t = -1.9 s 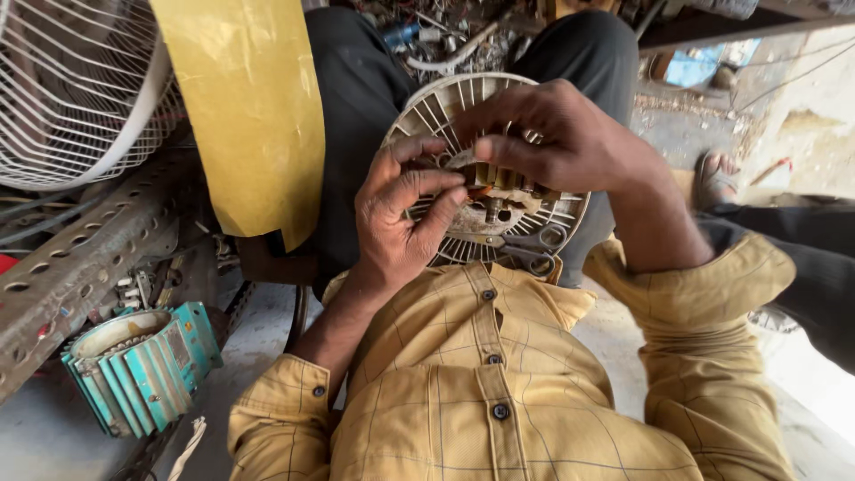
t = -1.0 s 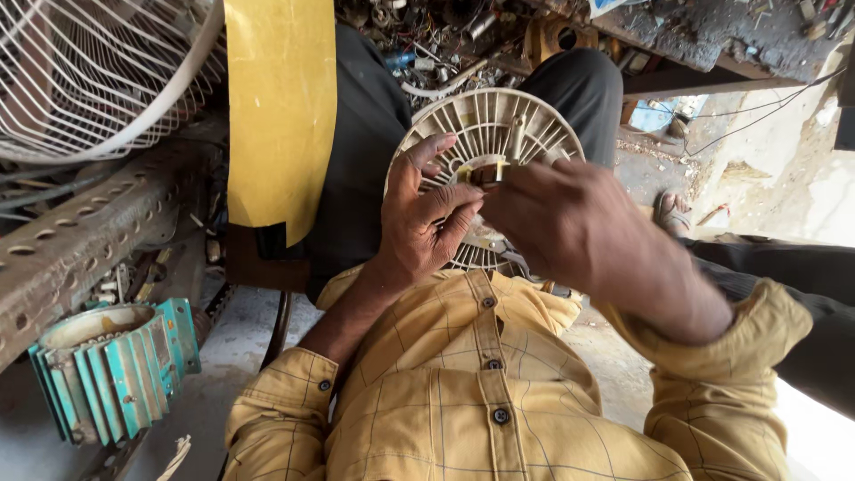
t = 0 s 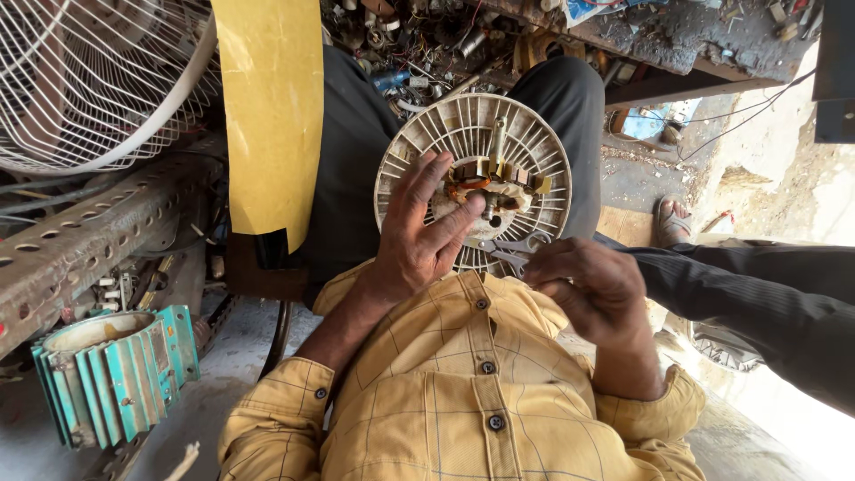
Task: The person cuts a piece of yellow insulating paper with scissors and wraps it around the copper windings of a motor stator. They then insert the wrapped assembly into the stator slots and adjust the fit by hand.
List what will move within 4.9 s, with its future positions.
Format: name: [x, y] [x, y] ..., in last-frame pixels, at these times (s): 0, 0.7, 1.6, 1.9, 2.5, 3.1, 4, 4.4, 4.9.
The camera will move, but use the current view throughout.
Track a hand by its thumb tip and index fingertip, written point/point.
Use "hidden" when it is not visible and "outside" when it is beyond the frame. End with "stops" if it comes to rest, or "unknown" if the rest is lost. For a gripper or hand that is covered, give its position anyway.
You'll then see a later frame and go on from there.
motor stator with copper windings: [492, 184] [518, 186] [495, 186] [520, 187] [508, 187] [478, 189] [490, 187] [490, 187] [497, 188]
left hand: [473, 223]/[474, 198] [497, 201]/[511, 163] [485, 151]/[495, 137] [497, 213]/[497, 208] [501, 230]/[500, 217] [497, 166]/[502, 158] [513, 135]/[511, 127] [512, 134]/[511, 128] [497, 169]/[504, 162]
right hand: [536, 285]/[540, 282] [504, 276]/[507, 274] [488, 281]/[497, 277] [550, 276]/[557, 274] [519, 151]/[534, 143] [505, 194]/[502, 182] [514, 144]/[519, 121] [509, 139]/[530, 117] [490, 209]/[499, 198]

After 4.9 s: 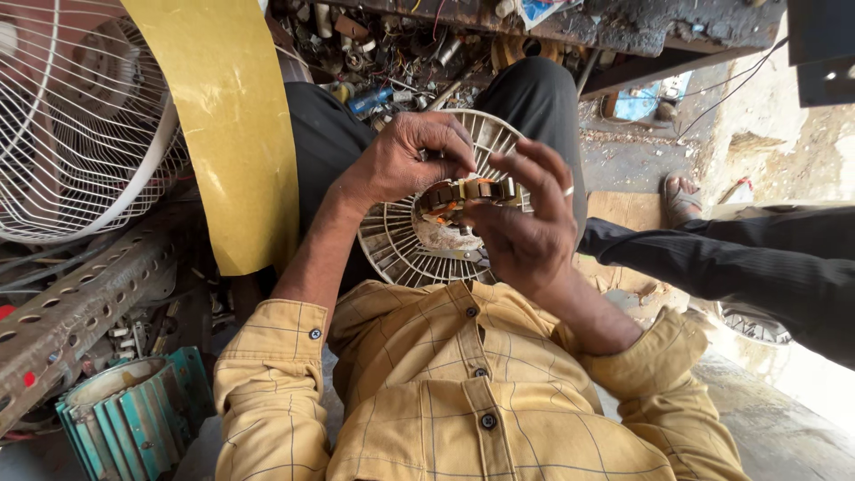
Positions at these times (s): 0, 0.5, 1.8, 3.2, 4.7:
yellow insulating paper sheet: [230, 134] [230, 134] [230, 134] [230, 134] [44, 201]
left hand: [468, 178]/[473, 170] [457, 197]/[465, 192] [463, 242]/[456, 226] [456, 234]/[450, 228] [134, 170]/outside
right hand: [464, 219]/[469, 207] [476, 236]/[481, 225] [469, 271]/[462, 232] [469, 271]/[464, 230] [549, 209]/[564, 175]

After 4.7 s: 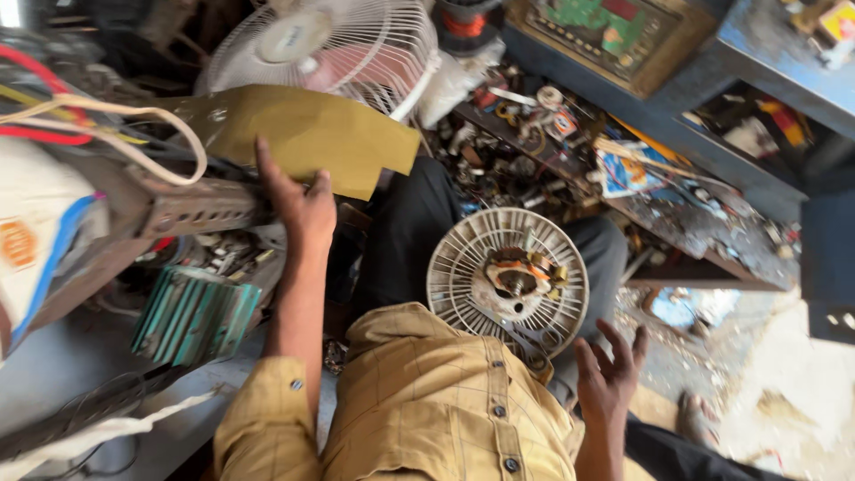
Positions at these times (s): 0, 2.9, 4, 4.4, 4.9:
right hand: [580, 335]/[602, 314] outside [604, 47]/[575, 30] [705, 214]/[703, 200] [629, 341]/[626, 332]

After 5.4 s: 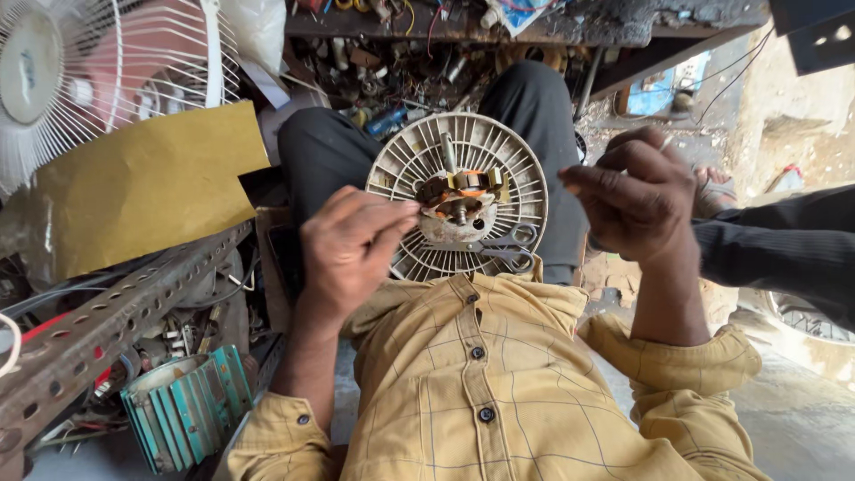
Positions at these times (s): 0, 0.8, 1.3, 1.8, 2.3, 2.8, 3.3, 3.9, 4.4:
left hand: [419, 216]/[415, 207] [464, 227]/[462, 213] [483, 223]/[481, 213] [477, 233]/[486, 208] [446, 226]/[437, 207] [458, 215]/[448, 204] [457, 222]/[450, 221] [464, 227]/[455, 221] [464, 240]/[463, 227]
right hand: [565, 178]/[562, 173] [542, 200]/[535, 188] [504, 230]/[502, 197] [523, 213]/[529, 204] [487, 200]/[499, 180] [475, 217]/[467, 169] [475, 159]/[475, 178] [480, 229]/[483, 223] [474, 223]/[471, 221]

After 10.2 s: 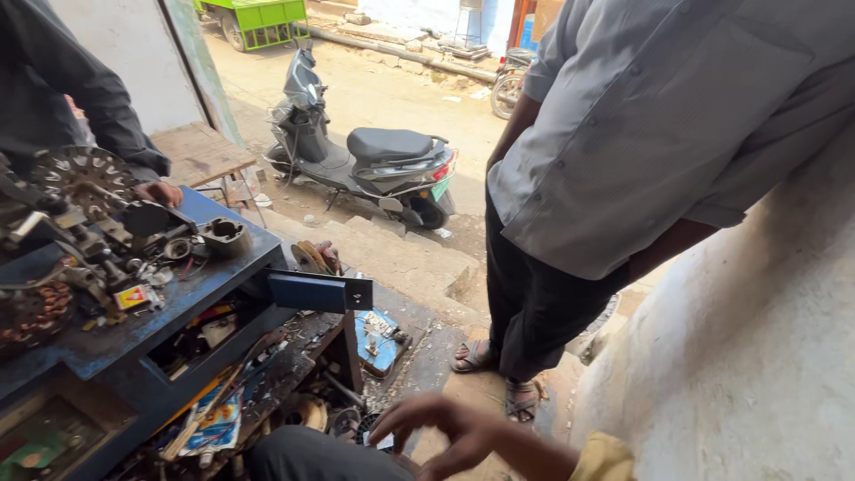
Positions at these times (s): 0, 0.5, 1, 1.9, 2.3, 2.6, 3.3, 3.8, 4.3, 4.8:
right hand: outside/[374, 445] outside outside outside outside outside outside outside outside outside

